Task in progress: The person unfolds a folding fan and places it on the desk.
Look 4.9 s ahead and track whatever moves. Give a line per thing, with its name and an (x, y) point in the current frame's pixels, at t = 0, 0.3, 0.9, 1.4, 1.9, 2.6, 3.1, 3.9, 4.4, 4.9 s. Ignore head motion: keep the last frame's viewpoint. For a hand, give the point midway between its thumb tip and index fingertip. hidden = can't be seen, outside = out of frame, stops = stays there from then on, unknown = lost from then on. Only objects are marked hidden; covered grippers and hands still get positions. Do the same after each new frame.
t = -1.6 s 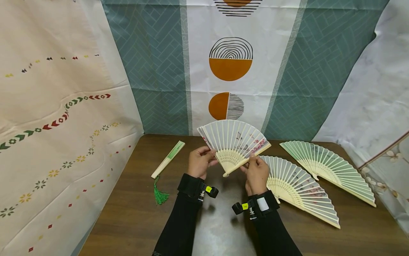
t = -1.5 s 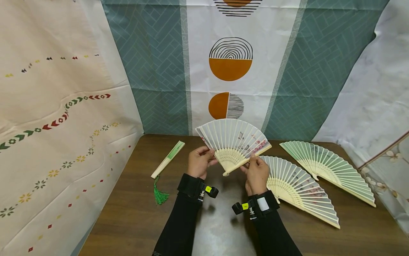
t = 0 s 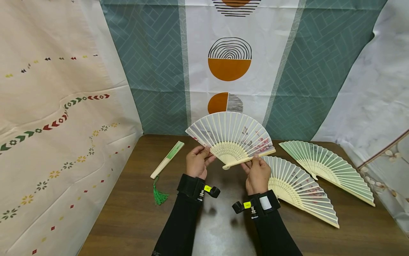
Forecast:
white folding fan with pink flowers: (230, 138) (229, 136) (227, 131) (227, 130) (227, 130) (222, 154) (224, 183) (240, 203) (241, 208) (237, 209)
left hand: (209, 147) (208, 146) (203, 145) (201, 144) (200, 145) (195, 161) (197, 182) (209, 202) (211, 207) (207, 209)
right hand: (251, 153) (251, 154) (253, 153) (253, 153) (254, 153) (249, 177) (253, 206) (269, 228) (271, 233) (273, 237)

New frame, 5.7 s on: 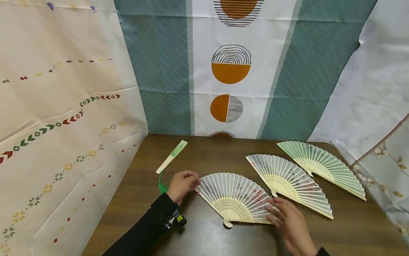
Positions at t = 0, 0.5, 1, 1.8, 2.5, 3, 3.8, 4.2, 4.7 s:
green folding fan with tassel: (172, 156) (172, 156) (174, 154) (177, 160) (202, 149) (214, 152) (217, 152) (218, 151) (219, 148)
left hand: (197, 178) (186, 151) (175, 160) (175, 163) (199, 149) (211, 153) (212, 156) (211, 154) (208, 152)
right hand: (271, 199) (220, 156) (200, 159) (197, 165) (207, 144) (211, 153) (216, 158) (220, 157) (223, 156)

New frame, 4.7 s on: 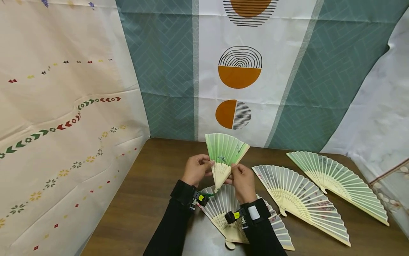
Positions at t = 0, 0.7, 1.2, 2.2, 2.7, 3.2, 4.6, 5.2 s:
green folding fan with tassel: (224, 160) (225, 156) (225, 154) (225, 150) (226, 148) (226, 146) (228, 141) (229, 139)
left hand: (212, 162) (211, 160) (209, 159) (207, 157) (206, 156) (206, 155) (204, 153) (203, 153)
right hand: (228, 167) (232, 164) (234, 163) (238, 161) (241, 161) (243, 161) (247, 160) (249, 159)

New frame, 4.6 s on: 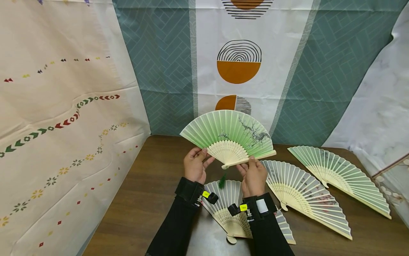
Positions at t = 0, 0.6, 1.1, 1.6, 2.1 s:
green folding fan with tassel: (228, 137) (229, 135) (228, 133) (226, 132) (195, 136)
left hand: (203, 150) (203, 149) (202, 149) (200, 148) (175, 157)
right hand: (248, 155) (249, 155) (250, 155) (249, 155) (222, 151)

